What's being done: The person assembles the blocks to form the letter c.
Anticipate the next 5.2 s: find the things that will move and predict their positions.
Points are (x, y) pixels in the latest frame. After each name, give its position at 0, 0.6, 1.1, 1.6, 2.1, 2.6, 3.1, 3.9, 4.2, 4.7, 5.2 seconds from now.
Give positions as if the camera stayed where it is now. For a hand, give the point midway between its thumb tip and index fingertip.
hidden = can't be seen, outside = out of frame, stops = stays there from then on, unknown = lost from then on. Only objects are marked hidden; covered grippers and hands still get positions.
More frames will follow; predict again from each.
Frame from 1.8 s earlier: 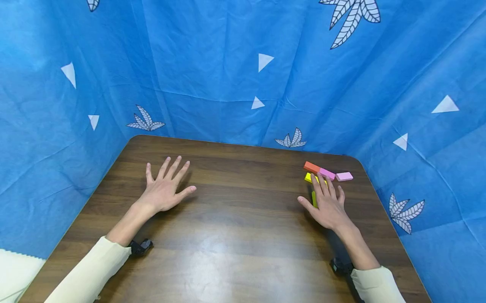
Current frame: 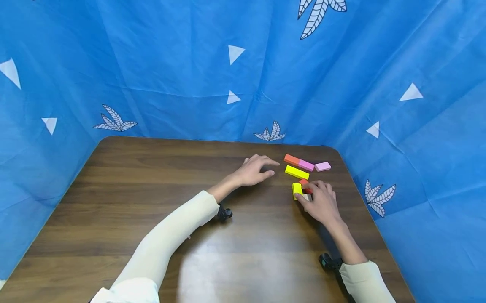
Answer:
long yellow block: (297, 173) (297, 173) (298, 173) (297, 172) (292, 172) (280, 172) (260, 172) (220, 172) (207, 175) (204, 180) (205, 181)
short yellow block: (297, 190) (296, 190) (295, 190) (297, 190) (298, 187) (296, 184) (288, 180) (269, 177) (263, 176) (252, 173) (248, 172)
left hand: (277, 169) (291, 168) (293, 170) (292, 172) (286, 172) (275, 172) (253, 174) (212, 176) (198, 180) (196, 187) (199, 188)
right hand: (301, 193) (298, 193) (298, 194) (300, 194) (301, 190) (299, 187) (291, 184) (271, 180) (265, 178) (254, 175) (249, 172)

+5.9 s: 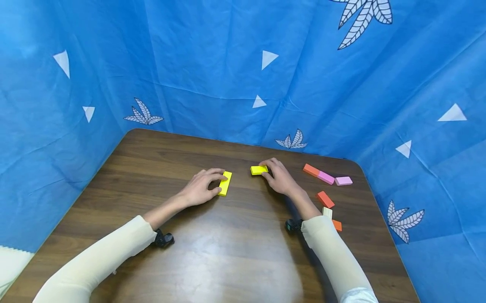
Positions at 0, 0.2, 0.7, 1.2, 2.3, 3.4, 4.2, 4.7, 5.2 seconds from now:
short yellow block: (259, 170) (257, 169) (247, 168) (239, 167) stops
right hand: (261, 170) (258, 169) (248, 167) (241, 166) (237, 166) (260, 170) (314, 167) (317, 171) (317, 171)

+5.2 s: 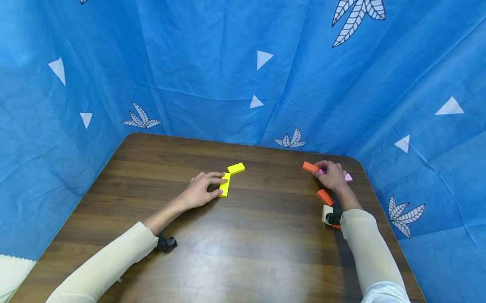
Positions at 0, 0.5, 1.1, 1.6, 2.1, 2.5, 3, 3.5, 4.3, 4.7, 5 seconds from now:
light orange block: (311, 167) (307, 167) (301, 166) (295, 166) (288, 165) (282, 165) (271, 167) (265, 166) (257, 166) (254, 167) (253, 168)
right hand: (316, 169) (313, 169) (307, 168) (300, 168) (293, 166) (286, 166) (276, 167) (269, 167) (261, 167) (257, 168) (256, 169)

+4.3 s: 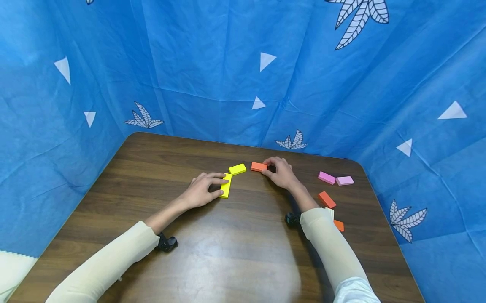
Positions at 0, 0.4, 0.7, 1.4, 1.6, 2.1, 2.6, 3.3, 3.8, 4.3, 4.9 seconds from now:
right hand: (262, 168) (259, 170) (258, 170) (257, 170) (257, 169) (265, 170) (292, 172) (326, 178) (335, 181) (334, 181) (330, 178)

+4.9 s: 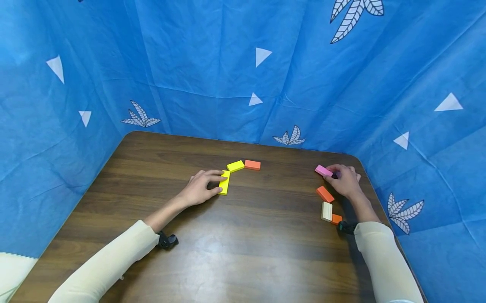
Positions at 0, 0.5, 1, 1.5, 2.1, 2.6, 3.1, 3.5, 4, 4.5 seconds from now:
bright pink block: (323, 171) (316, 170) (306, 169) (296, 169) (282, 168) (275, 169) (271, 168) stops
right hand: (328, 173) (319, 171) (310, 170) (299, 170) (286, 170) (277, 171) (273, 170) stops

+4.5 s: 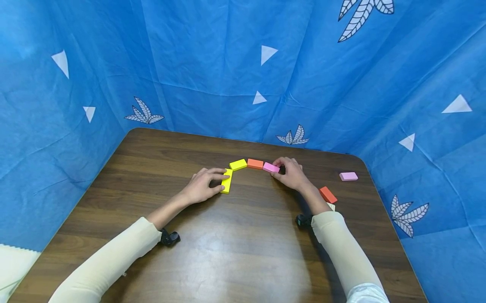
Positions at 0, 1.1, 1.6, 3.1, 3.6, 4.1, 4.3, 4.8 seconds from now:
red-orange block: (328, 194) (328, 194) (328, 194) (320, 192) (311, 192) (301, 194) (297, 194) (288, 195)
right hand: (273, 170) (304, 180) (330, 190) (325, 194) (314, 195) (304, 197) (299, 198) (290, 199)

